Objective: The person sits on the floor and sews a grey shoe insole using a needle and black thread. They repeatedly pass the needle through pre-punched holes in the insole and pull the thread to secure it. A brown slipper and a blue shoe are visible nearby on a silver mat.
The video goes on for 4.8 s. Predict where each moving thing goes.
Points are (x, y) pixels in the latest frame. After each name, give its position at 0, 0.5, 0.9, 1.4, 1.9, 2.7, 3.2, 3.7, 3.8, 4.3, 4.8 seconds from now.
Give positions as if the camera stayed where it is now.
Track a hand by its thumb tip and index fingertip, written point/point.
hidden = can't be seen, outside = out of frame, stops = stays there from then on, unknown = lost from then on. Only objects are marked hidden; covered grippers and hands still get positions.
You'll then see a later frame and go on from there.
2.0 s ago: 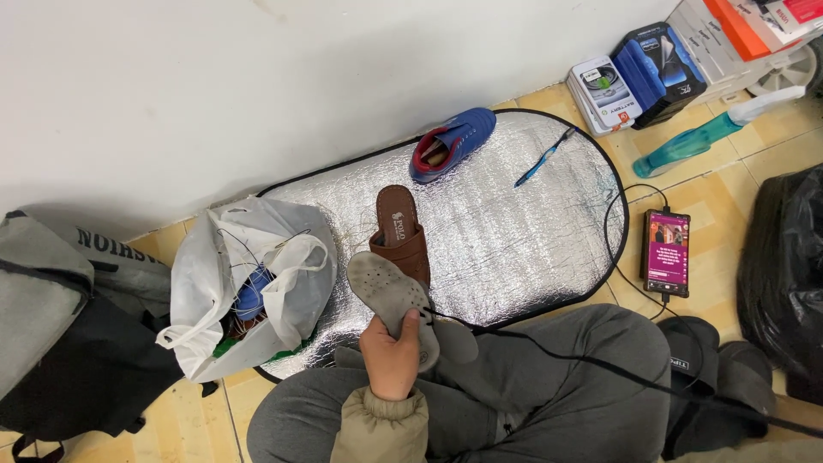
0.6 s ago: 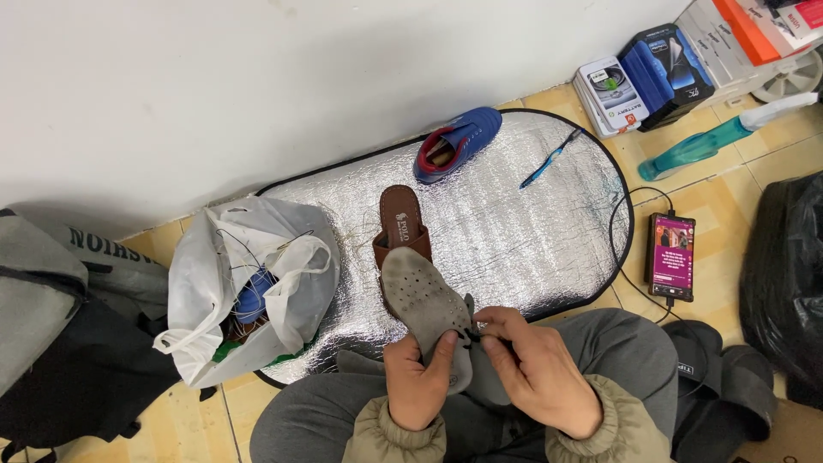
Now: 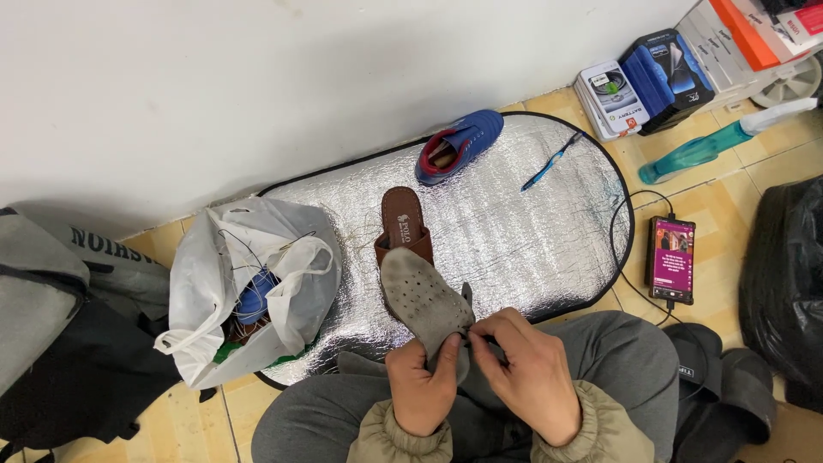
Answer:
grey perforated insole: (427, 309) (426, 314) (442, 334) (450, 333) (457, 340) (460, 343) (465, 346) (469, 346) (471, 347) (474, 353) (471, 354)
black thread with needle tip: (468, 334) (463, 335) (485, 353) (485, 367) (489, 376) (490, 383) (498, 383) (510, 379) (511, 379) (523, 315) (520, 313)
left hand: (453, 343)/(448, 355) (453, 345)/(450, 352) (461, 354)/(461, 354) (467, 362)/(467, 361) (468, 369)/(468, 367) (473, 373)/(473, 370) (476, 375)/(475, 372) (482, 377)/(477, 380) (483, 377)/(478, 380) (483, 387)/(480, 393) (482, 391)/(482, 387)
right hand: (477, 344)/(477, 333) (473, 345)/(465, 327) (492, 327)/(477, 323) (480, 348)/(466, 340) (487, 358)/(464, 331) (488, 357)/(468, 340) (497, 339)/(487, 328) (492, 354)/(481, 338) (497, 355)/(481, 331) (522, 320)/(514, 311) (531, 310)/(521, 301)

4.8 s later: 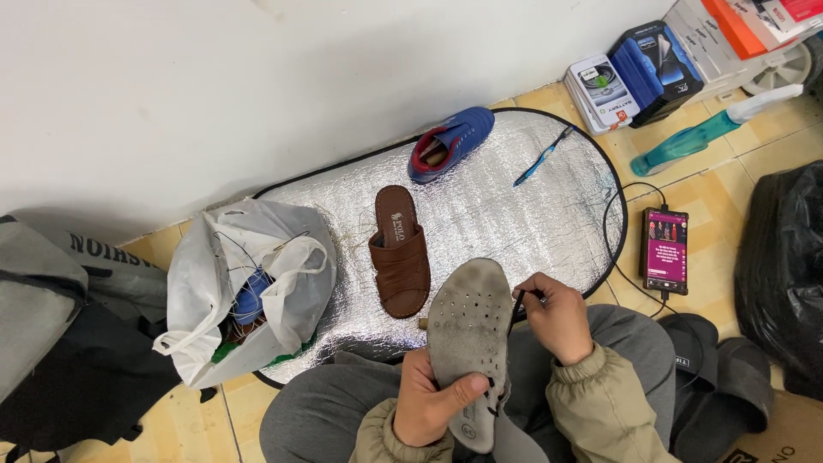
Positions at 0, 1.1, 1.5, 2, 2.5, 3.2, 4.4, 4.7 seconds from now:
grey perforated insole: (469, 345) (403, 327) (388, 325) (406, 328) (403, 326) (406, 326) (410, 325) (415, 323)
black thread with needle tip: (518, 305) (595, 312) (594, 329) (596, 329) (591, 320) (579, 311) (581, 320) (533, 335)
left hand: (481, 381)/(480, 377) (424, 358)/(423, 338) (406, 350)/(401, 327) (416, 340)/(413, 317) (414, 340)/(410, 314) (415, 335)/(411, 314) (416, 332)/(415, 312) (422, 331)/(421, 312)
right hand: (529, 301)/(519, 293) (757, 266)/(760, 254) (809, 285)/(808, 276) (795, 273)/(784, 257) (779, 269)/(770, 255) (718, 274)/(710, 279) (725, 307)/(714, 312) (584, 338)/(579, 343)

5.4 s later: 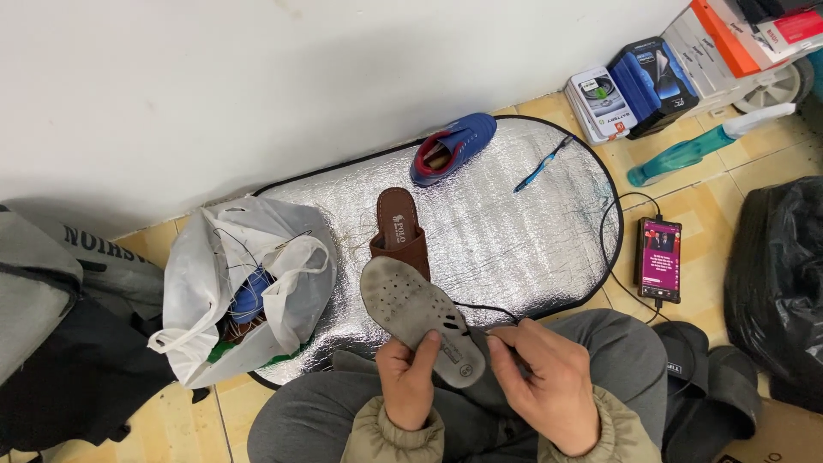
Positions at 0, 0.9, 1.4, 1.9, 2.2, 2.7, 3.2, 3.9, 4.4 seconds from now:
grey perforated insole: (419, 318) (416, 313) (418, 330) (447, 335) (442, 323) (440, 334) (443, 332) (448, 333) (448, 327)
black thread with needle tip: (491, 310) (477, 321) (546, 329) (458, 385) (446, 374) (491, 343) (488, 355) (483, 348) (478, 341)
left hand: (433, 339)/(437, 339) (436, 346)/(442, 344) (413, 352)/(420, 326) (419, 361)/(442, 326) (420, 344)/(447, 325) (430, 357)/(441, 337) (439, 358)/(448, 349) (449, 356)/(459, 355) (450, 349)/(457, 346)
right hand: (497, 343)/(493, 336) (472, 343)/(472, 338) (632, 290)/(631, 291) (472, 390)/(477, 399) (464, 385)/(460, 395) (518, 355)/(511, 362) (496, 364)/(492, 364) (494, 356)/(492, 358) (488, 347)/(490, 354)

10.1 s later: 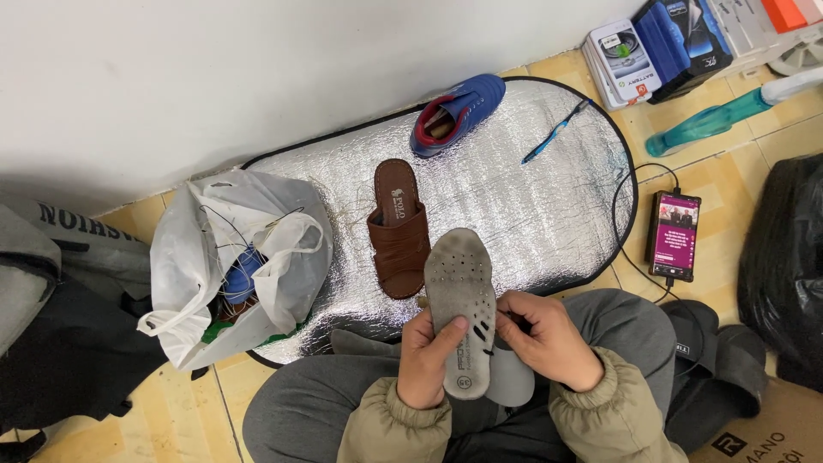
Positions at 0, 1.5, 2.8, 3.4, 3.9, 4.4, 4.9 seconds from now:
grey perforated insole: (460, 310) (476, 323) (471, 307) (463, 312) (455, 324) (452, 319) (453, 313)
black thread with needle tip: (503, 315) (523, 338) (498, 340) (497, 332) (485, 321) (474, 300) (466, 306)
left hand: (460, 325)/(468, 318) (475, 338)/(477, 320) (476, 337)/(482, 334) (472, 325)/(480, 333) (469, 330)/(473, 344) stops
right hand: (498, 322)/(496, 324) (501, 338)/(494, 339) (498, 337)/(489, 339) (492, 333)/(495, 336) (479, 339)/(474, 320) (480, 339)/(482, 324) (483, 345)/(484, 296)

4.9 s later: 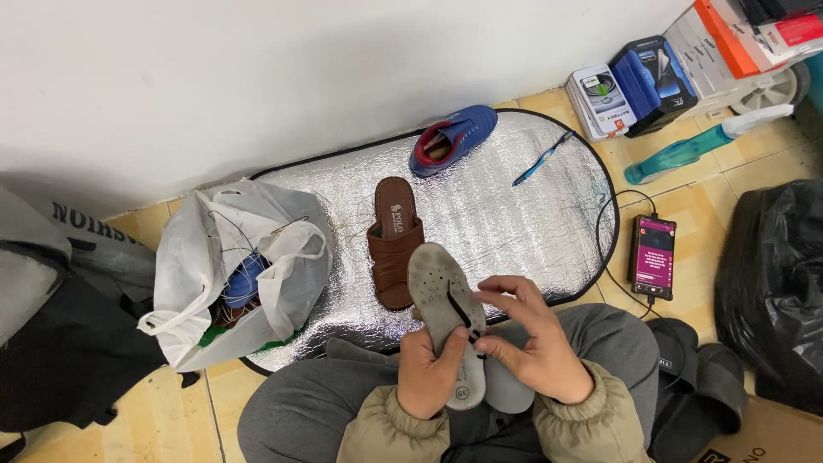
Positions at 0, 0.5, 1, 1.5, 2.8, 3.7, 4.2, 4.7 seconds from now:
black thread with needle tip: (459, 310) (500, 343) (475, 309) (469, 304) (505, 320) (503, 315) (473, 311) (473, 318)
left hand: (461, 336)/(463, 350) (463, 333)/(463, 346) (466, 337)/(476, 340) (464, 334)/(464, 348) (463, 335)/(463, 351) (470, 343)/(474, 350) (448, 340)/(464, 325) (443, 342)/(457, 331)
right hand: (474, 346)/(475, 301) (493, 358)/(496, 356) (476, 343)/(476, 339) (485, 342)/(484, 336) (510, 345)/(512, 301) (496, 353)/(498, 346) (500, 343)/(512, 265) (497, 356)/(484, 323)

